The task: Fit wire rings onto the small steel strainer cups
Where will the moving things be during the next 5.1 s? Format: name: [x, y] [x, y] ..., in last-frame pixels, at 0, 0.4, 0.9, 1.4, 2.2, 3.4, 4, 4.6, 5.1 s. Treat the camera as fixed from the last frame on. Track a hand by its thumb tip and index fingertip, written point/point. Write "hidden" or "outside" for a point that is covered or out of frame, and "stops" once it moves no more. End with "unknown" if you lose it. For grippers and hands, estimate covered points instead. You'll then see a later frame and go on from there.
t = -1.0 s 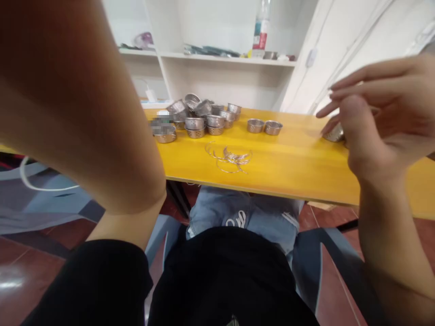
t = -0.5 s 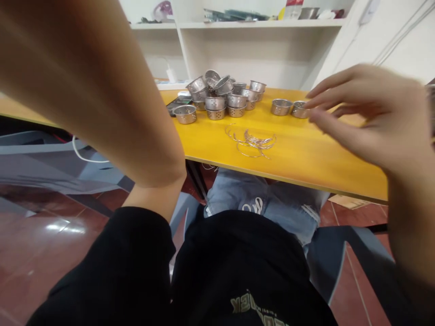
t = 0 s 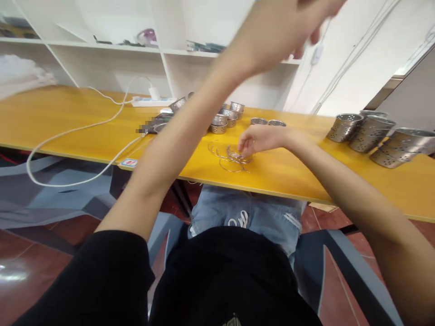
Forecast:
thin wire ring: hidden [239, 151] [244, 144] [271, 125] [269, 120] [264, 127] [262, 129] stops
left hand: [331, 5]/[315, 62] [256, 109]/[254, 114] [250, 109]/[252, 111] [256, 128]/[258, 118] [262, 141]/[265, 117] [261, 139]/[266, 116] [260, 139]/[259, 123] stops
right hand: [240, 159]/[239, 153] [242, 160]/[239, 154] [246, 142]/[250, 139] [269, 125]/[276, 122] [265, 114]/[272, 117] [260, 120]/[267, 122] [257, 126]/[266, 128] stops

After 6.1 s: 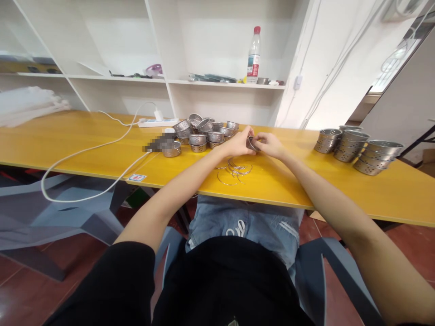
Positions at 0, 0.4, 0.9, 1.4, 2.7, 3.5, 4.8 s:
small steel strainer cup: [251, 143] [252, 144] [253, 145] [224, 120] [218, 130] stops
thin wire ring: hidden hidden hidden hidden [236, 166] [248, 153] [255, 143]
left hand: [254, 154]/[254, 137] [255, 156]/[256, 137] [257, 158]/[258, 137] [229, 123]/[220, 115] [246, 126]/[245, 127] [252, 139]/[251, 144] [257, 141]/[257, 139]
right hand: [254, 143]/[252, 145] [254, 146]/[249, 144] [252, 147]/[255, 153] [266, 137]/[264, 138] [244, 166]/[242, 166] [252, 157]/[253, 153] [258, 142]/[255, 144]

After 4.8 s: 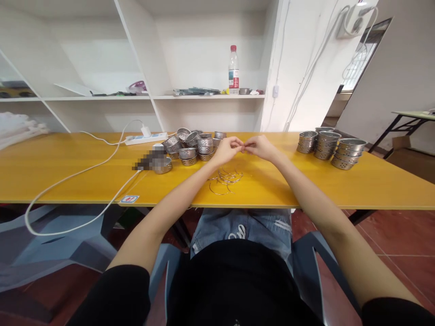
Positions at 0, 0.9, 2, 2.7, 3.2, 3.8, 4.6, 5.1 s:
small steel strainer cup: [254, 152] [254, 152] [254, 152] [238, 158] stops
thin wire ring: [242, 150] [243, 149] [250, 143] [243, 145] stops
left hand: [244, 148]/[244, 147] [243, 146]/[243, 146] [242, 146]/[241, 147] [246, 161]/[239, 142] stops
right hand: [245, 149]/[243, 151] [248, 144]/[244, 146] [256, 144]/[255, 145] [245, 148]/[244, 145] [245, 144]/[245, 142] [247, 143]/[241, 143] [246, 143]/[242, 136] [249, 148]/[240, 146]

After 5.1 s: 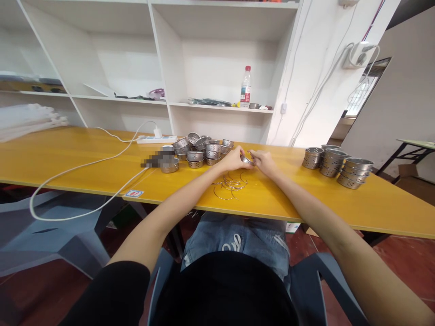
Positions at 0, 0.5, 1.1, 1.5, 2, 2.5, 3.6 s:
small steel strainer cup: [246, 161] [247, 161] [246, 160] [246, 160] [248, 161] [247, 161] [236, 154]
left hand: [251, 169]/[244, 155] [250, 168]/[243, 156] [252, 168]/[243, 155] [252, 168]/[244, 154] [251, 170]/[245, 155] [252, 171]/[247, 155] [243, 164]/[243, 161]
right hand: [254, 158]/[246, 155] [253, 160]/[247, 159] [249, 162]/[246, 158] [249, 161]/[246, 159] [249, 154]/[250, 157] [249, 160]/[246, 164] [258, 151]/[258, 156]

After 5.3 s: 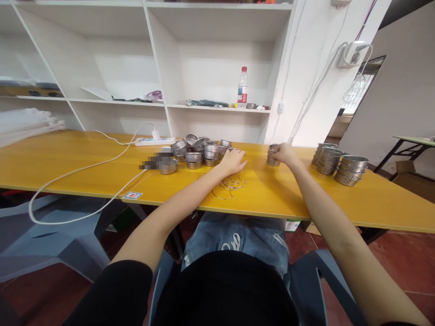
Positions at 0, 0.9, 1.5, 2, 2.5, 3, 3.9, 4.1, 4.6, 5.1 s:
small steel strainer cup: hidden [260, 148] [264, 160] [257, 162] [258, 160] [256, 161] [253, 163] [252, 163] [251, 163] [248, 163]
small steel strainer cup: hidden [261, 140] [262, 149] [256, 155] [273, 156] [266, 160] stops
left hand: [246, 161]/[243, 156] [252, 166]/[245, 152] [246, 164]/[242, 163] [246, 164]/[242, 163] [246, 165]/[248, 157] [249, 165]/[252, 158] [249, 163]/[251, 161] [241, 154]/[249, 152] stops

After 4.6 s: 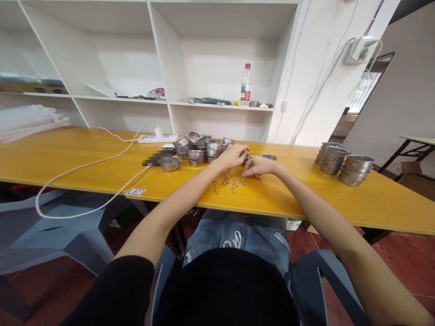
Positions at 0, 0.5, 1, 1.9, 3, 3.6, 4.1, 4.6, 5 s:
thin wire ring: hidden hidden hidden hidden [248, 179] [250, 180] [250, 162] [249, 158] [252, 156]
bunch of thin wire rings: [230, 183] [230, 183] [229, 182] hidden [259, 184] stops
left hand: [244, 153]/[250, 151] [244, 154]/[249, 152] [238, 137]/[243, 137] [239, 134]/[241, 134] [243, 146]/[246, 146] [244, 150]/[247, 149] [245, 155]/[249, 151] [245, 162]/[239, 161] [247, 171]/[241, 162]
right hand: [243, 177]/[248, 175] [241, 180]/[246, 177] [210, 189]/[206, 180] [229, 186]/[217, 179] [253, 173]/[249, 177] [250, 178]/[248, 177] [254, 166]/[253, 164] [252, 155]/[252, 157] [248, 151]/[253, 153]

